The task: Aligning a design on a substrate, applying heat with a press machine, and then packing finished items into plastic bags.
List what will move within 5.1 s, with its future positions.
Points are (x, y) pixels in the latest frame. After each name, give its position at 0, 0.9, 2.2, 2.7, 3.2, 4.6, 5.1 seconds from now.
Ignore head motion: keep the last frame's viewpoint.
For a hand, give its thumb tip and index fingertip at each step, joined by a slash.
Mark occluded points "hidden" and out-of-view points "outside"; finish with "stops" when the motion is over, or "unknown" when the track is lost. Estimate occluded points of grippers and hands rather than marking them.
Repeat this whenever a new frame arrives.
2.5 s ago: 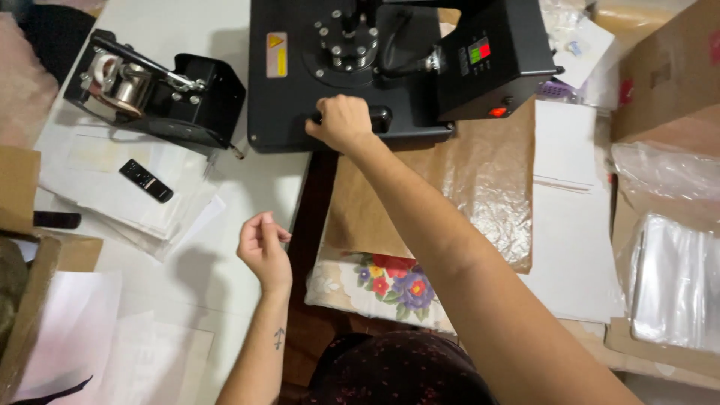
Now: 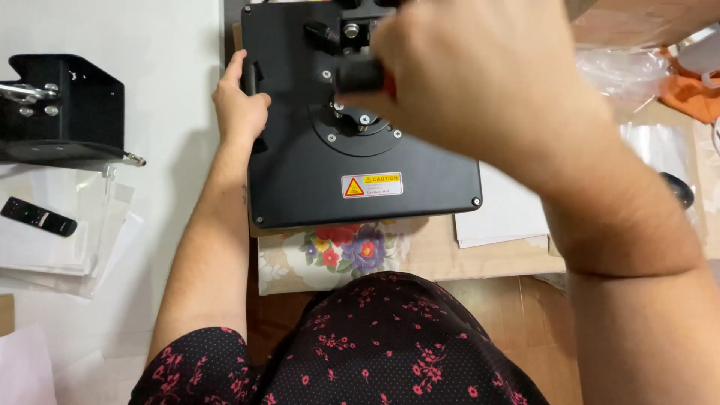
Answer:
black swing-away heat press: (360, 118) (365, 118) (321, 120) stops
left hand: (258, 102)/(243, 51) (269, 102)/(248, 53) (241, 98)/(223, 106) unknown
right hand: (386, 92)/(422, 88) (334, 198)/(370, 194) (434, 235)/(432, 211) (538, 262)/(545, 250) (548, 251)/(547, 257) (548, 253)/(541, 249) (612, 231)/(616, 238)

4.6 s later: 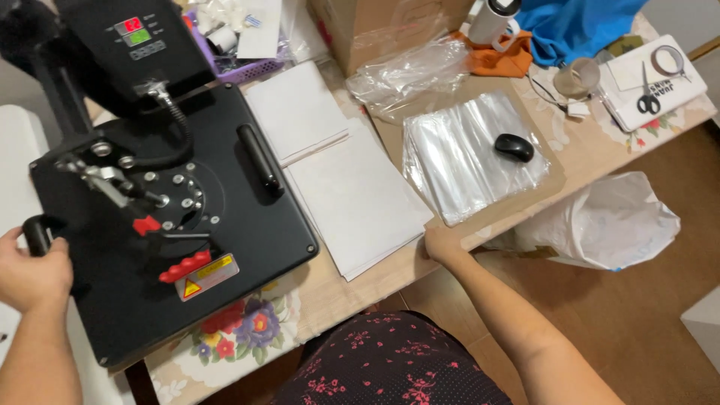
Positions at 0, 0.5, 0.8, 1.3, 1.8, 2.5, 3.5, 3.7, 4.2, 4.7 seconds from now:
black computer mouse: (513, 147) (513, 147) (517, 145) (511, 147) (519, 141) (571, 129) stops
stack of clear plastic bags: (472, 158) (472, 158) (472, 158) (472, 158) (474, 150) (491, 146) (471, 156) stops
left hand: (59, 239)/(23, 228) (204, 270)/(199, 263) (499, 210)/(493, 197) (537, 168)/(502, 160) (529, 176)/(501, 153) (536, 162)/(516, 137) (501, 171)/(497, 168) (503, 173)/(510, 167) (516, 178)/(510, 176) (508, 178)/(502, 177)
right hand: (434, 252)/(430, 249) (467, 214)/(476, 218) (531, 164)/(535, 150) (522, 160)/(524, 132) (526, 152)/(530, 127) (552, 158)/(549, 145) (544, 165)/(539, 155) (538, 170)/(532, 161) (521, 150)/(520, 148) (546, 151)/(544, 127)

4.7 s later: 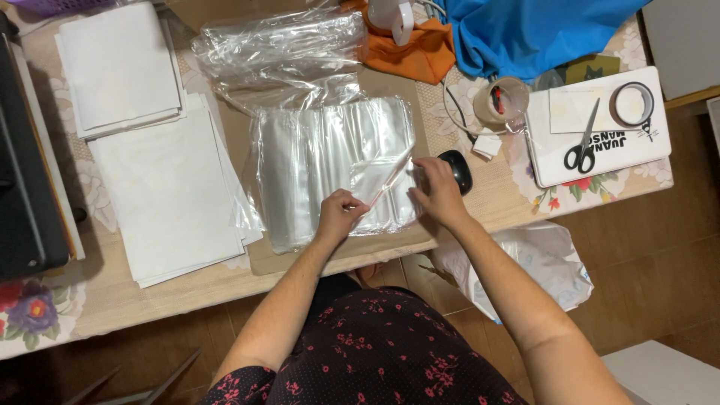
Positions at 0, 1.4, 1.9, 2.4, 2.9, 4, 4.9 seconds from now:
left hand: (368, 209)/(363, 205) (365, 203)/(359, 203) (356, 196)/(358, 203) (355, 203)/(347, 196) (366, 206)/(363, 205) stops
right hand: (412, 190)/(414, 162) (369, 179)/(373, 177) (376, 179)/(375, 170) (378, 179)/(377, 177) (375, 175)/(375, 167) (400, 179)/(401, 168) (378, 167)/(378, 162)

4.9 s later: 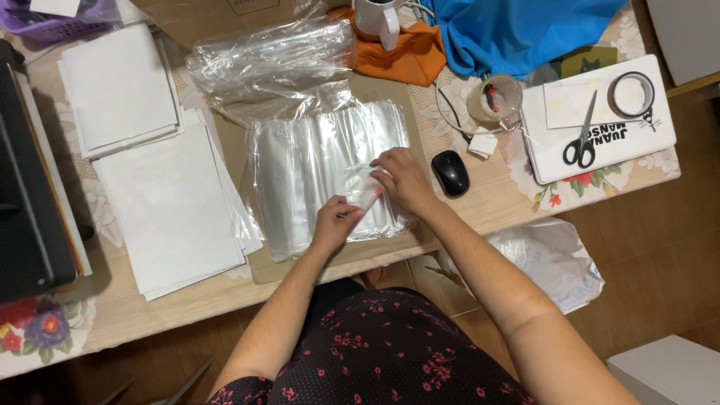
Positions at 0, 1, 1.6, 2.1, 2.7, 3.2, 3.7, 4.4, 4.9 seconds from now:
right hand: (372, 174)/(372, 168) (378, 194)/(380, 181) (385, 192)/(387, 187) (369, 182)/(371, 177) (397, 217)/(400, 207) (375, 182)/(378, 178) (401, 219)/(401, 209) (395, 227)/(389, 213) (380, 202)/(385, 203)

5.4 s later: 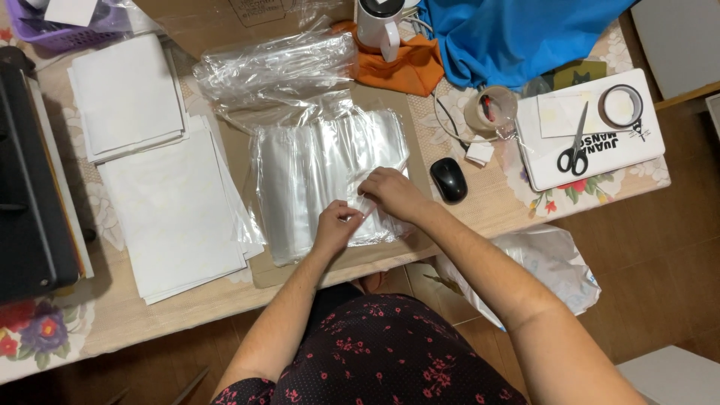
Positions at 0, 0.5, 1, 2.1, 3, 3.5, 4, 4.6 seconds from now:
right hand: (364, 195)/(365, 194) (393, 214)/(382, 183) (380, 207)/(379, 177) (396, 213)/(396, 203) (395, 190)/(399, 180) (395, 208)/(402, 205) (394, 225)/(394, 215) (391, 193)/(393, 186)

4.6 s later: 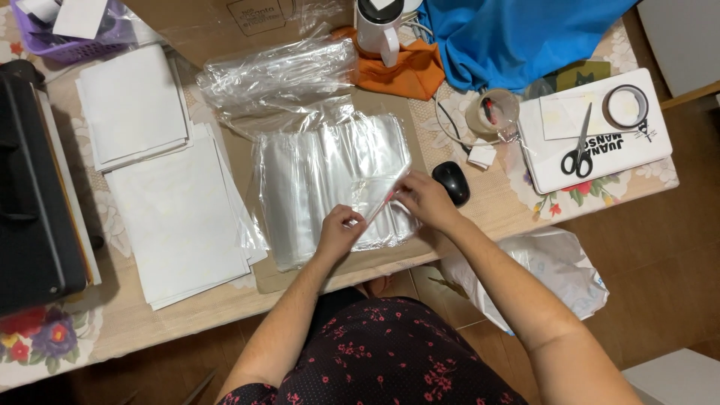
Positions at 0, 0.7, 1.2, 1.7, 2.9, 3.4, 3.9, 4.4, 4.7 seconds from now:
left hand: (366, 224)/(361, 221) (374, 233)/(365, 225) (356, 223)/(358, 226) (371, 226)/(365, 224) (365, 223)/(362, 219) (351, 212)/(359, 207) (359, 212)/(351, 200) (370, 218)/(370, 212) (362, 211)/(368, 208)
right hand: (392, 197)/(394, 190) (377, 203)/(383, 201) (405, 227)/(401, 213) (375, 201)/(381, 199) (385, 176)/(393, 174) (358, 222)/(391, 191) (356, 220)/(391, 194) (365, 211)/(387, 200) (382, 208)/(388, 194)

